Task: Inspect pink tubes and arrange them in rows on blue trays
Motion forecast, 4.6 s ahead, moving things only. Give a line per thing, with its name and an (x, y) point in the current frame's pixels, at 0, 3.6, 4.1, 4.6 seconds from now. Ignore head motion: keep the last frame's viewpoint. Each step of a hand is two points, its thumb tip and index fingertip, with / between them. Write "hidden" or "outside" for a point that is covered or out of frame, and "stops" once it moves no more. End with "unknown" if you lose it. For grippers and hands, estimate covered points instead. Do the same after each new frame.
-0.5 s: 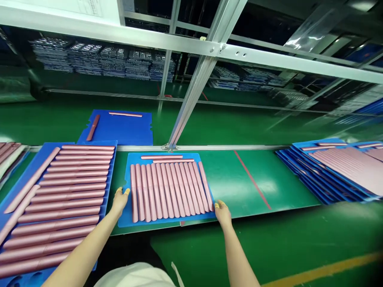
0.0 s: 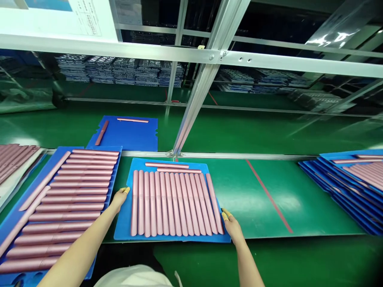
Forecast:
blue tray of pink tubes: (172, 200) outside (17, 243) (20, 238)
pink tube: (167, 166) (2, 166) (21, 167) (23, 168)
pink tube: (179, 171) (40, 166) (57, 167) (56, 172)
right hand: (224, 214)/(222, 210) (99, 243)/(119, 217) (110, 247)/(127, 223) (119, 246)/(136, 225)

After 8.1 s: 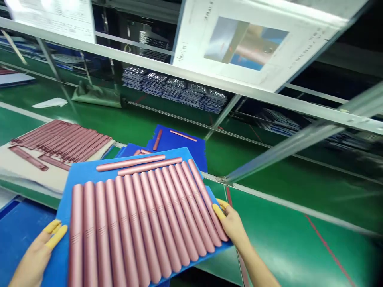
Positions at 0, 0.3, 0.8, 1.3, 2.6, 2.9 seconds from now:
blue tray of pink tubes: (138, 223) (155, 208) (144, 212) (146, 207) (128, 186) (128, 186)
pink tube: (130, 163) (124, 166) (102, 189) (108, 185) (113, 183) (113, 183)
pink tube: (150, 167) (143, 162) (120, 174) (124, 173) (127, 172) (127, 172)
right hand: (213, 204)/(211, 200) (199, 165)/(196, 165) (170, 151)/(167, 152) (170, 153)/(167, 152) (132, 225)/(130, 208) (134, 219)/(133, 205)

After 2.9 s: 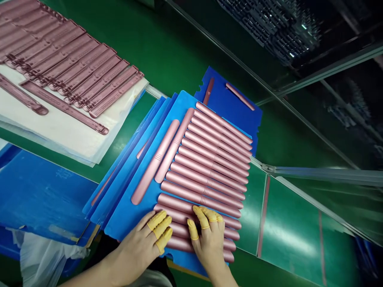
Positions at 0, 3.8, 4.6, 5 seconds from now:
pink tube: hidden (199, 196) hidden (215, 272)
left hand: (159, 244)/(176, 234) (206, 172)/(173, 129) unknown
right hand: (192, 220)/(195, 206) (210, 219)/(208, 191) unknown

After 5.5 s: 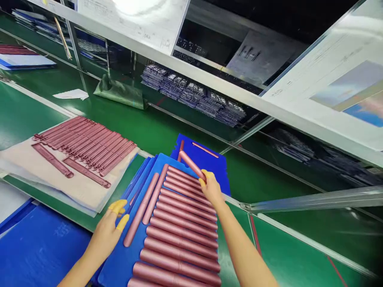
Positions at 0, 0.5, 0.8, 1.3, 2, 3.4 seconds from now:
pink tube: (193, 167) (195, 174) stops
pink tube: (141, 209) (149, 200) (142, 211) outside outside hidden
pink tube: (156, 194) (156, 194) (156, 194) (148, 196) (110, 249) outside
left hand: (127, 213)/(127, 200) (138, 219)/(138, 205) (138, 218)/(139, 211) (95, 259)/(105, 229) (86, 280)/(90, 279) outside
right hand: (201, 179)/(200, 170) (200, 175)/(197, 170) (170, 184)/(169, 178) (147, 193)/(151, 181) (128, 270)/(119, 250) outside

